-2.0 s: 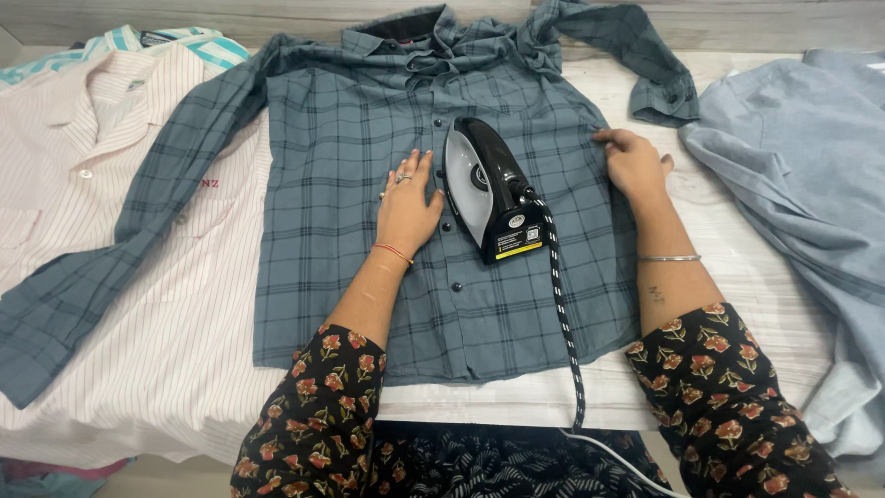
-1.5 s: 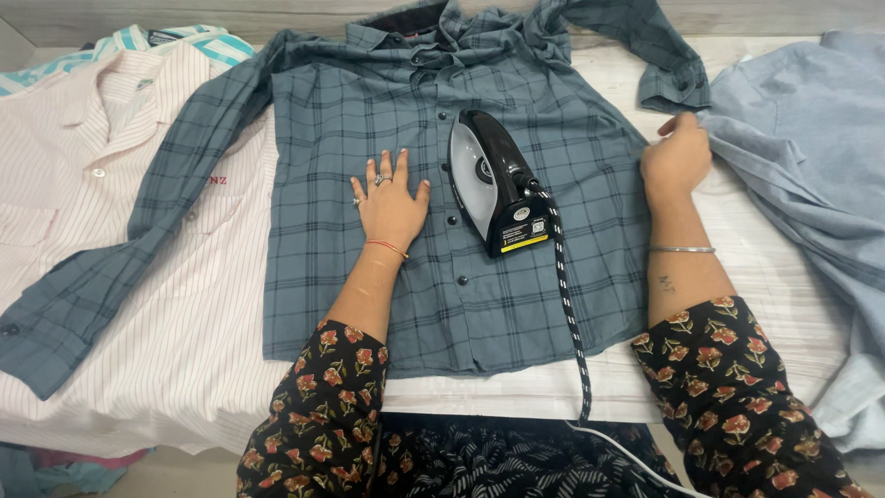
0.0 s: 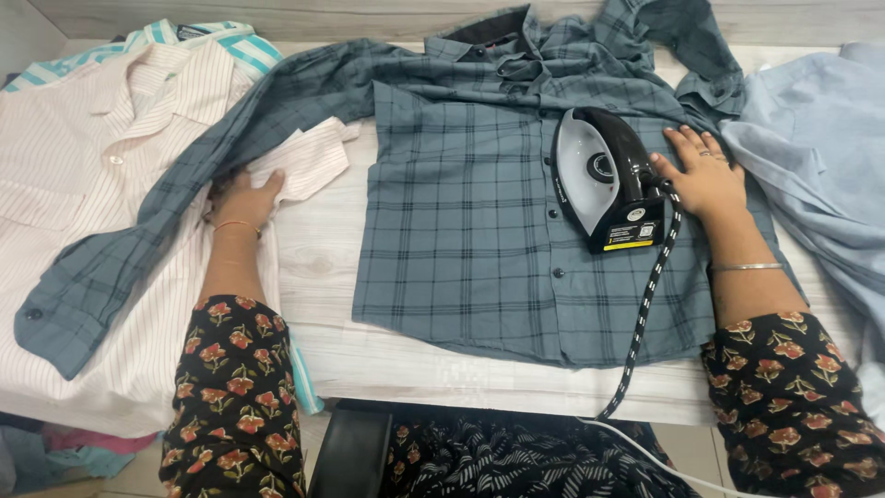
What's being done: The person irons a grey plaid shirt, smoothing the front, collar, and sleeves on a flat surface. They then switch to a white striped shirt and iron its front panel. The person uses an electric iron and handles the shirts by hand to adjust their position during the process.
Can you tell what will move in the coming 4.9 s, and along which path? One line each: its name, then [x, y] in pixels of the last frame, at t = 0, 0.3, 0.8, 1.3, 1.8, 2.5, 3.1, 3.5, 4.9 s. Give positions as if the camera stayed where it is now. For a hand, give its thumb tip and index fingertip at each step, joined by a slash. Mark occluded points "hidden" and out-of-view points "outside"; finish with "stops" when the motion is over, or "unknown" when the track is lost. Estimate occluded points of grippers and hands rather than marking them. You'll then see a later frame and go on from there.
black and grey electric iron: [607, 180] [607, 180] [607, 180] [607, 180] [612, 178] [617, 166] [709, 180] [705, 182] [572, 197]
white shirt with thin pink stripes: [122, 228] [132, 231] [136, 213] stops
left hand: [281, 172]/[242, 167] [290, 171]/[276, 178] [497, 169]/[471, 136] [458, 151]/[428, 124] [507, 149]/[499, 123] [557, 171]/[556, 139] [551, 170]/[549, 138] [551, 171]/[548, 139] [409, 168]/[412, 145]
right hand: [652, 160]/[669, 130] [654, 165]/[669, 138] [645, 182]/[647, 133] [671, 105]/[667, 114] [603, 149]/[605, 105] [607, 129]/[607, 90] [713, 138]/[725, 101] [709, 134]/[727, 113] [574, 157]/[565, 124]

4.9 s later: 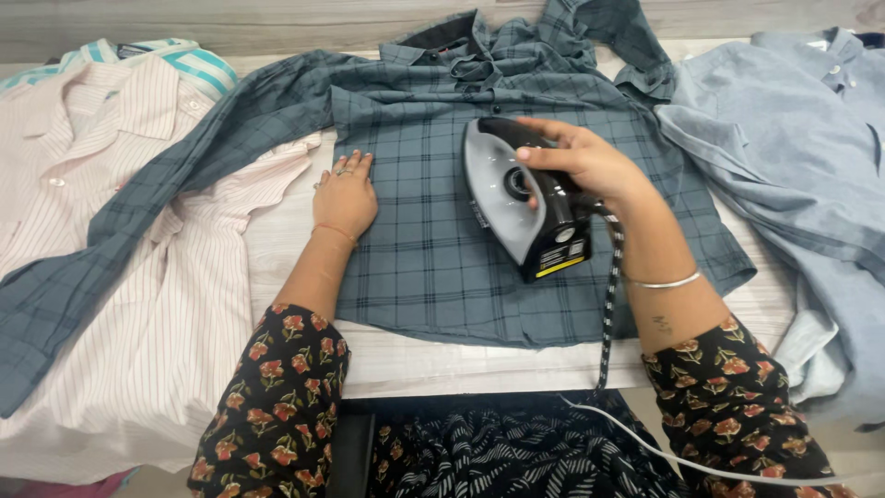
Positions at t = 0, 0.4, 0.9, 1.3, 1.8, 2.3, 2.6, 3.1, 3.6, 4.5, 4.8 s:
black and grey electric iron: [527, 196] [467, 197] [457, 166] [445, 192] [431, 184] [405, 167] [414, 186] [407, 183] [405, 240] [455, 226] [455, 180]
left hand: [366, 179]/[367, 156] [393, 181]/[368, 156] [394, 181]/[367, 157] [391, 183]/[366, 158] [358, 179]/[331, 158] [354, 183]/[325, 164] [350, 187]/[327, 162] [327, 179]/[323, 157] [312, 144]/[339, 137] [332, 146]/[360, 153] [364, 178]/[367, 160]
right hand: [523, 158]/[513, 127] [441, 156]/[449, 136] [433, 114]/[449, 99] [414, 148]/[425, 128] [397, 153]/[393, 130] [365, 128]/[370, 105] [375, 161]/[369, 133] [368, 157]/[363, 129] [365, 224]/[343, 192] [419, 192]/[423, 163] [439, 116]/[462, 109]

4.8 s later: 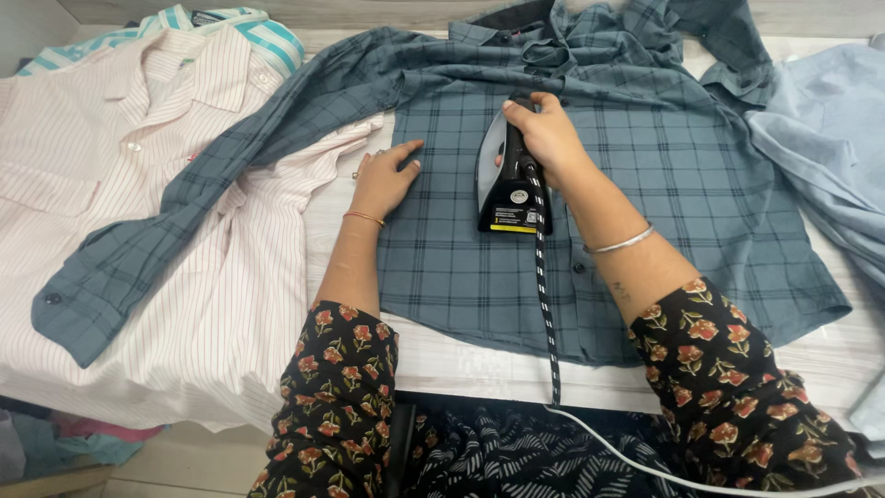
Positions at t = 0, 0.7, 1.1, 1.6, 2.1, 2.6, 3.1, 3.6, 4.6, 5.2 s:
black and grey electric iron: [513, 172] [515, 214] [511, 157] [523, 200] [525, 269] [509, 150] [514, 164] [516, 152] [465, 156] [472, 177]
left hand: [417, 163]/[421, 145] [457, 145]/[455, 120] [460, 148]/[457, 122] [458, 148]/[454, 121] [456, 146]/[452, 120] [454, 149]/[450, 123] [433, 137]/[422, 119] [420, 148]/[405, 125] [390, 121]/[389, 111] [376, 122]/[379, 108]
right hand: [505, 103]/[527, 95] [504, 153]/[516, 131] [512, 86]/[534, 71] [517, 138]/[531, 118] [509, 216]/[518, 183] [502, 85]/[536, 70] [486, 138]/[482, 98] [489, 109]/[502, 78] [437, 122]/[438, 91] [444, 152]/[434, 118]

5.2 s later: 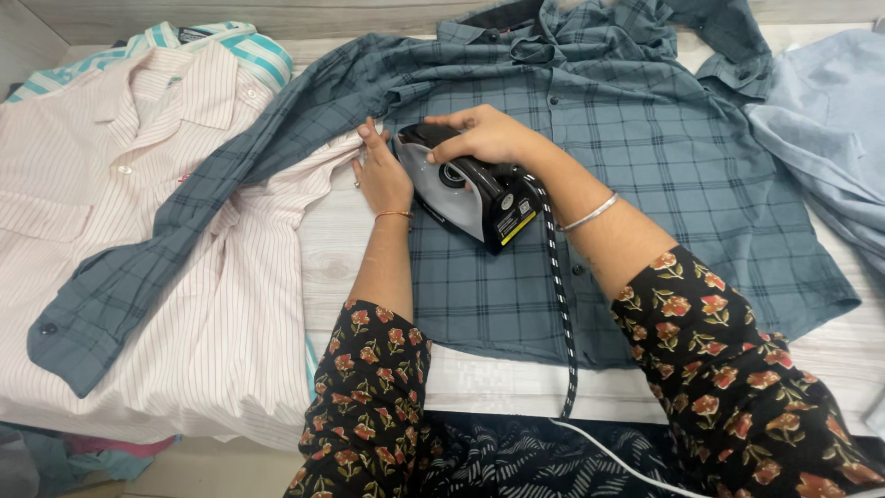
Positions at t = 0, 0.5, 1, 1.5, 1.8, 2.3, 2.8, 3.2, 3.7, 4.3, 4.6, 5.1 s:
black and grey electric iron: [466, 184] [566, 241] [670, 198] [652, 169] [642, 172] [630, 168] [629, 162] [632, 160] [635, 160] [728, 163] [748, 163] [634, 190]
left hand: [367, 131]/[369, 116] [378, 128]/[379, 120] [521, 150]/[519, 127] [566, 172]/[555, 133] [562, 170]/[551, 133] [559, 168]/[551, 134] [561, 169]/[550, 133] [561, 168]/[551, 132] [562, 168]/[549, 132] [559, 166]/[550, 129] [559, 165]/[549, 127] [543, 158]/[542, 125]
right hand: [436, 160]/[426, 125] [547, 201]/[518, 160] [640, 161]/[631, 124] [628, 122]/[634, 106] [615, 139]/[614, 108] [603, 128]/[616, 101] [600, 125]/[609, 92] [603, 128]/[608, 92] [605, 130]/[603, 94] [710, 125]/[717, 99] [733, 126]/[742, 102] [597, 156]/[595, 119]

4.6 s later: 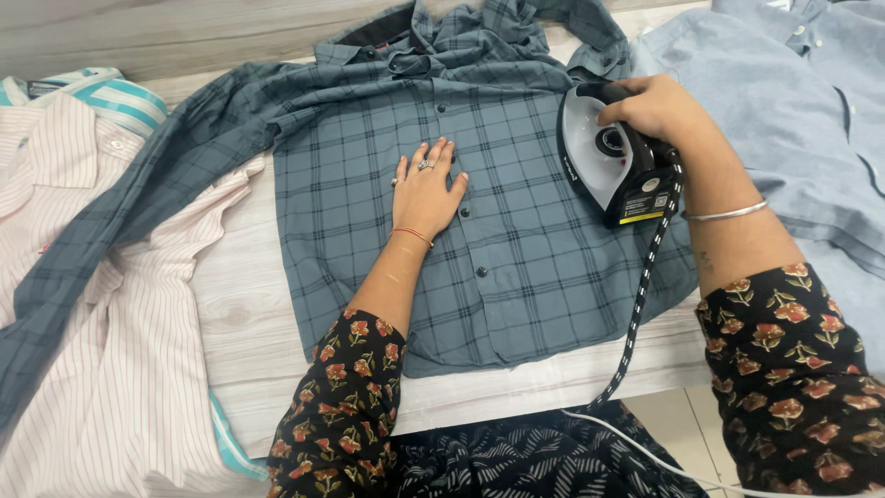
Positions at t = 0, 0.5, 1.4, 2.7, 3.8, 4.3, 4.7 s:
grey plaid shirt: [459, 187] [459, 187] [459, 187] [459, 187] [467, 302] [447, 298] [436, 295]
black and grey electric iron: [617, 154] [516, 191] [529, 209] [572, 225] [754, 125] [729, 134] [729, 134]
left hand: [463, 177]/[448, 142] [447, 172]/[441, 141] [448, 176]/[440, 143] [446, 177]/[433, 146] [481, 308]/[451, 263] [379, 198]/[345, 167] [369, 236]/[318, 199]
right hand: [605, 121]/[609, 99] [490, 164]/[485, 130] [504, 181]/[505, 146] [552, 201]/[554, 163] [667, 145]/[690, 114] [483, 189]/[495, 154] [475, 205]/[493, 160]

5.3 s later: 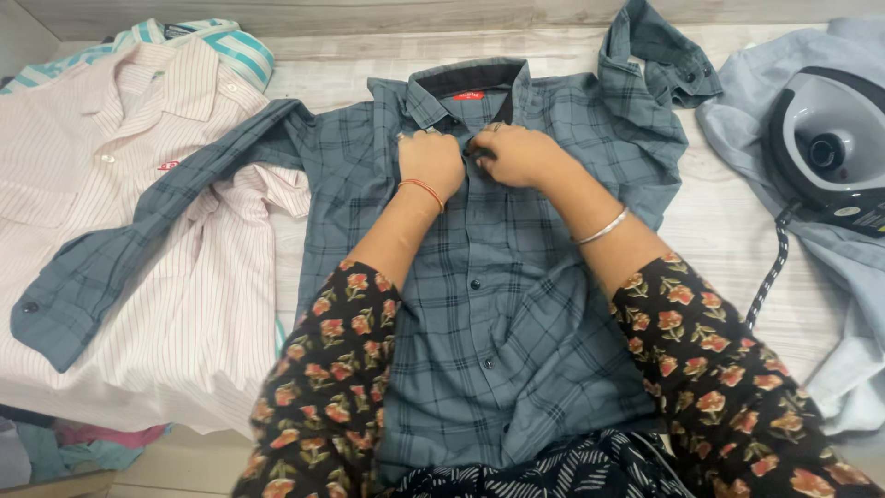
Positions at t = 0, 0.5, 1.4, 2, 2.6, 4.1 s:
grey plaid shirt: [477, 297] [478, 291] [484, 283] [482, 284] [476, 279] [470, 273]
left hand: [449, 156]/[446, 155] [464, 163]/[462, 125] [479, 194]/[470, 124] [457, 147]/[459, 120] [478, 219]/[463, 136] [478, 122]/[468, 108]
right hand: [479, 165]/[472, 150] [482, 152]/[487, 114] [506, 151]/[503, 159] [471, 185]/[468, 145] [490, 153]/[484, 142] [499, 97]/[509, 70]

